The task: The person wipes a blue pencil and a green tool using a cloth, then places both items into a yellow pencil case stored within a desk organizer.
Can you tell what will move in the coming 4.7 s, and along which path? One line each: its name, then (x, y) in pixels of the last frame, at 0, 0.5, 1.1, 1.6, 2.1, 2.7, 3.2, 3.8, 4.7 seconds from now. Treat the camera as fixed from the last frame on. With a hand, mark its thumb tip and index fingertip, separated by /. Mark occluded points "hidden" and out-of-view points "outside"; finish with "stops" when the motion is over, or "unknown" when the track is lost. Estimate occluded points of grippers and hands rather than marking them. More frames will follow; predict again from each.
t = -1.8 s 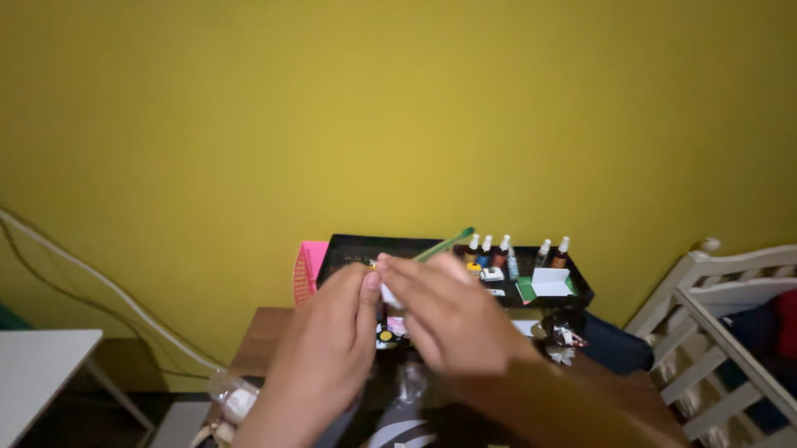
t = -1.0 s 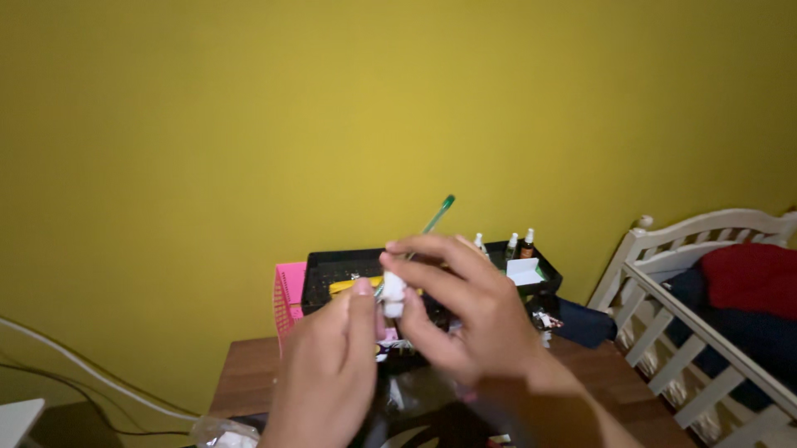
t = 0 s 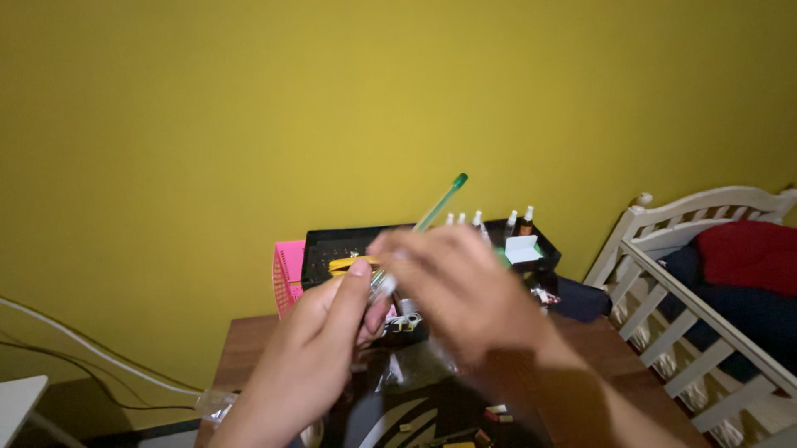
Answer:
green translucent pen: (411, 236) (407, 261) (402, 287) (437, 270) (446, 286) (436, 281) (423, 287) (447, 273) (502, 239)
small white wiping cloth: (386, 283) (423, 262) (420, 274) (421, 305) (430, 306) (402, 311) (378, 324) (421, 288) (518, 219)
left hand: (359, 268)/(363, 330) (352, 289)/(368, 313) (380, 334)/(378, 363) (387, 332)/(418, 314) (398, 344)/(405, 322) (370, 337)/(382, 350) (352, 338)/(379, 364) (420, 331)/(395, 309) (484, 273)/(491, 297)
right hand: (425, 288)/(394, 244) (458, 267)/(416, 228) (444, 280)/(413, 239) (434, 341)/(404, 291) (434, 335)/(408, 297) (435, 328)/(415, 291) (429, 346)/(390, 302) (450, 337)/(428, 276) (548, 238)/(521, 207)

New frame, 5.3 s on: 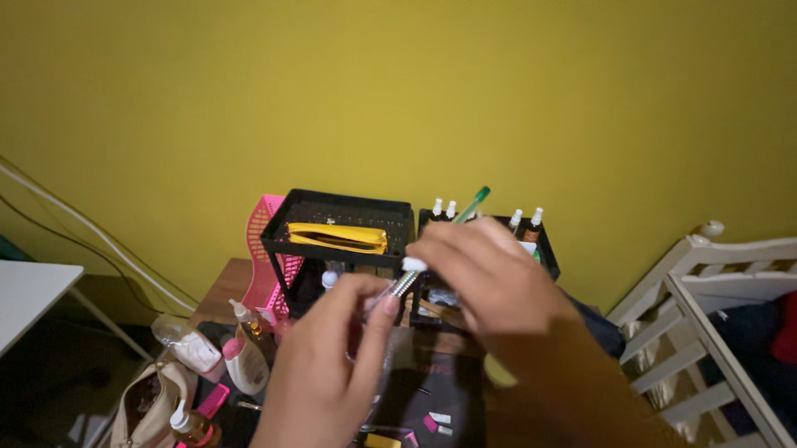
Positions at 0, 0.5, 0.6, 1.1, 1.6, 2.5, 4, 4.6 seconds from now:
green translucent pen: (421, 259) (414, 263) (425, 257) (415, 271) (418, 282) (414, 205) hidden hidden
small white wiping cloth: (415, 264) (419, 252) (408, 257) (395, 293) (418, 272) (444, 149) (455, 264) (562, 330)
left hand: (390, 306)/(384, 294) (358, 294)/(379, 314) (359, 299)/(386, 302) (385, 315)/(383, 326) (373, 344)/(377, 377) (351, 233)/(377, 321) (360, 251)/(355, 248) (419, 336)/(412, 336)
right hand: (458, 302)/(419, 250) (469, 268)/(431, 221) (450, 332)/(388, 275) (442, 300)/(402, 270) (454, 294)/(412, 263) (473, 177)/(428, 140) (459, 262)/(453, 249) (560, 332)/(557, 328)

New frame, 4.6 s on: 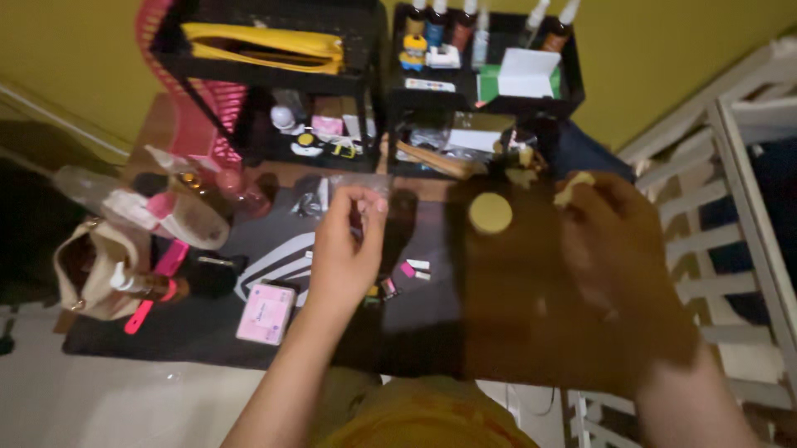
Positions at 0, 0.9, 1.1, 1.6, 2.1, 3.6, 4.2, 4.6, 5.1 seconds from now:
green translucent pen: hidden (635, 293) (635, 293) (641, 306) (692, 282) (246, 143) (144, 116) (93, 109) (155, 111)
small white wiping cloth: (573, 189) (689, 284) (682, 300) (647, 304) (683, 290) (267, 87) (193, 134) outside (15, 157)
left hand: (380, 202)/(372, 203) (612, 280)/(603, 269) (619, 303)/(604, 290) (606, 328)/(598, 307) (636, 306)/(628, 298) (187, 232)/(212, 192) (115, 208)/(145, 198) (85, 206)/(134, 191) (130, 226)/(156, 195)
right hand: (570, 192)/(568, 186) (685, 287)/(680, 283) (674, 295)/(667, 304) (636, 297)/(632, 308) (674, 286)/(660, 285) (283, 87)/(280, 49) (187, 125)/(201, 95) outside (82, 219)/outside

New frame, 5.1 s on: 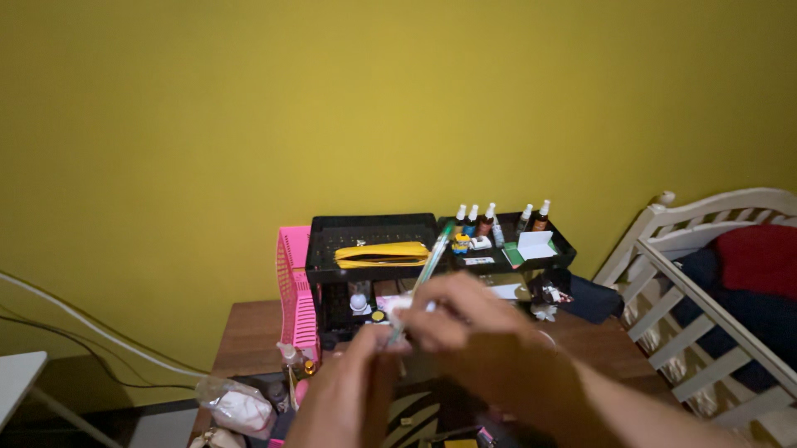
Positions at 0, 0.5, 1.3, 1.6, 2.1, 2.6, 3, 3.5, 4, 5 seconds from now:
green translucent pen: (420, 284) (412, 300) (404, 302) (389, 296) (404, 316) (408, 316) (402, 318) (388, 311) (442, 312) (533, 269)
small white wiping cloth: (401, 311) (437, 238) (425, 240) (371, 321) (413, 286) (430, 260) (423, 263) (403, 311) (419, 338) (564, 225)
left hand: (390, 358)/(398, 335) (394, 367)/(384, 353) (371, 352)/(393, 350) (371, 360)/(384, 354) (384, 381)/(378, 357) (381, 381)/(385, 366) (365, 369)/(386, 362) (378, 377)/(369, 347) (420, 362)/(420, 334) (504, 328)/(503, 310)
right hand: (426, 338)/(404, 311) (449, 271)/(440, 254) (446, 279)/(430, 262) (397, 348)/(386, 329) (428, 312)/(427, 301) (427, 293)/(437, 288) (417, 302)/(430, 292) (411, 304)/(418, 288) (439, 363)/(431, 336) (576, 258)/(563, 245)

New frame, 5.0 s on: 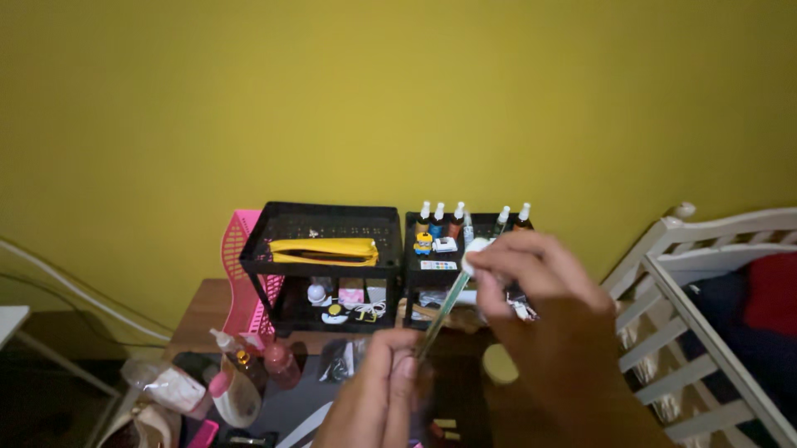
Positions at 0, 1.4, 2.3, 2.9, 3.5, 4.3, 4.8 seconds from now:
green translucent pen: (451, 299) (455, 331) (425, 347) (374, 348) (315, 363) (254, 328) (137, 335)
small white wiping cloth: (476, 255) (456, 354) (447, 309) (363, 357) (325, 308) (282, 328) (230, 333)
left hand: (406, 364)/(416, 341) (450, 374)/(445, 354) (412, 407)/(409, 358) (350, 409)/(363, 384) (285, 422)/(298, 386) (200, 385)/(216, 348) (150, 346)/(144, 327)
right hand: (482, 298)/(472, 278) (460, 371)/(447, 354) (457, 346)/(446, 328) (376, 382)/(369, 362) (328, 346)/(326, 327) (268, 369)/(265, 331) (229, 351)/(218, 314)

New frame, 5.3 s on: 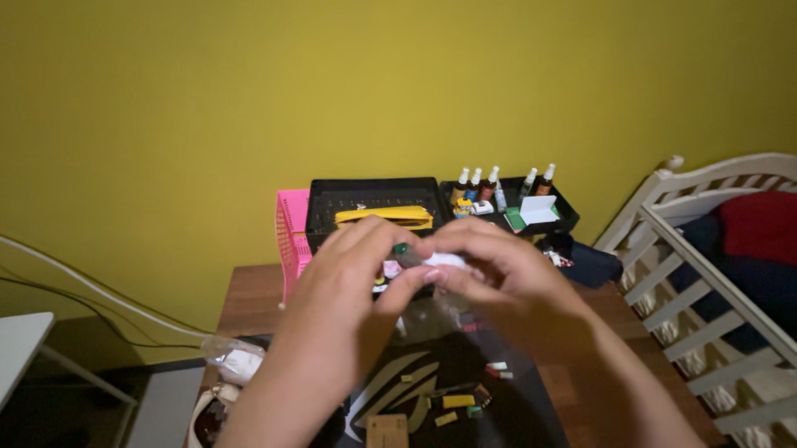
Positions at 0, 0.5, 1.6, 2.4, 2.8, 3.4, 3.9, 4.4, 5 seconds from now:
green translucent pen: (408, 256) (430, 256) (419, 177) (405, 188) (384, 169) (398, 197) (402, 204) (413, 210) (421, 190)
small white wiping cloth: (446, 263) (439, 246) (435, 152) (447, 107) (421, 108) (432, 165) (463, 137) (408, 219) (543, 101)
left hand: (427, 275)/(412, 250) (443, 273)/(410, 224) (407, 216)/(397, 200) (381, 213)/(373, 199) (357, 201)/(353, 181) (374, 230)/(369, 211) (390, 242)/(386, 209) (381, 251)/(400, 240) (385, 225)/(407, 227)
right hand: (439, 274)/(418, 255) (446, 260)/(423, 255) (454, 175)/(453, 150) (466, 139)/(472, 92) (452, 135)/(462, 107) (457, 198)/(428, 157) (459, 175)/(464, 148) (413, 255)/(406, 224) (564, 128)/(574, 97)

